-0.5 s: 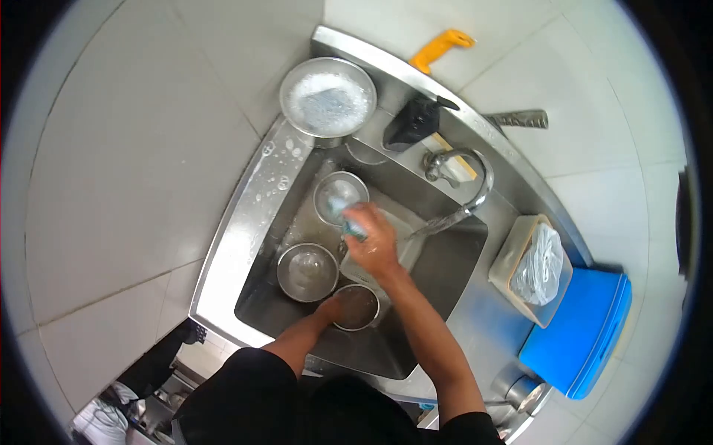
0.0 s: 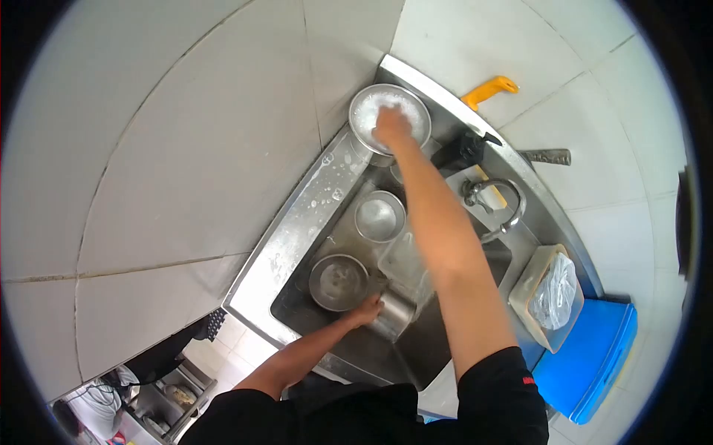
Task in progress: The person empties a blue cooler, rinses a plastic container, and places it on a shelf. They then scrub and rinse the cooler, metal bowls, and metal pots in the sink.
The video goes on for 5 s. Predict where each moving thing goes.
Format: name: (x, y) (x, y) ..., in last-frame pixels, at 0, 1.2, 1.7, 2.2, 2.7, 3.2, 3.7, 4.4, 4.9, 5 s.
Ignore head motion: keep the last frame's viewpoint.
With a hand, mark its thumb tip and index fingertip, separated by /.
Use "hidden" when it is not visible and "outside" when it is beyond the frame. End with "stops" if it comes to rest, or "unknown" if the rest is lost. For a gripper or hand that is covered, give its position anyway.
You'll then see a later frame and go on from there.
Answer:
deep stainless steel pot: (391, 315) (408, 258) (406, 246) (410, 250) (395, 243) (316, 262) (320, 225) (338, 250) (440, 278) (422, 273)
soapy blue-green sponge: hidden (434, 226) (455, 247) (432, 268) (409, 287) (278, 284) (284, 275) (294, 261) (328, 217) (335, 207)
left hand: (382, 301)/(381, 298) (387, 228)/(386, 227) (374, 217)/(383, 224) (378, 221)/(405, 228) (344, 230)/(376, 219) (333, 269)/(297, 215) (319, 271)/(310, 219) (312, 262)/(306, 216) (410, 281)/(410, 243) (401, 276)/(398, 247)
right hand: (379, 121)/(384, 102) (433, 255)/(438, 235) (451, 261)/(453, 244) (461, 235)/(437, 234) (445, 267)/(423, 248) (276, 278)/(275, 263) (305, 265)/(301, 251) (315, 285)/(302, 275) (411, 258)/(410, 253) (397, 284)/(394, 279)

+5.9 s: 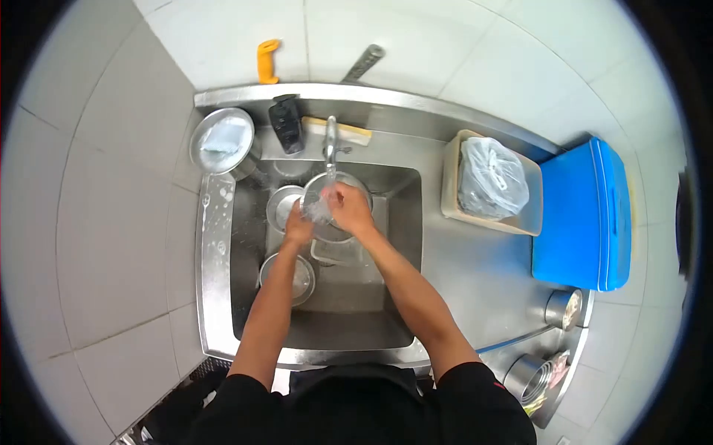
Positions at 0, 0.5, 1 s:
deep stainless steel pot: (336, 207) (317, 209) (322, 210)
left hand: (314, 218)/(306, 198) (318, 214)/(327, 219) (322, 220)/(333, 224)
right hand: (333, 199)/(328, 195) (320, 175)/(314, 175) (312, 185)/(313, 186)

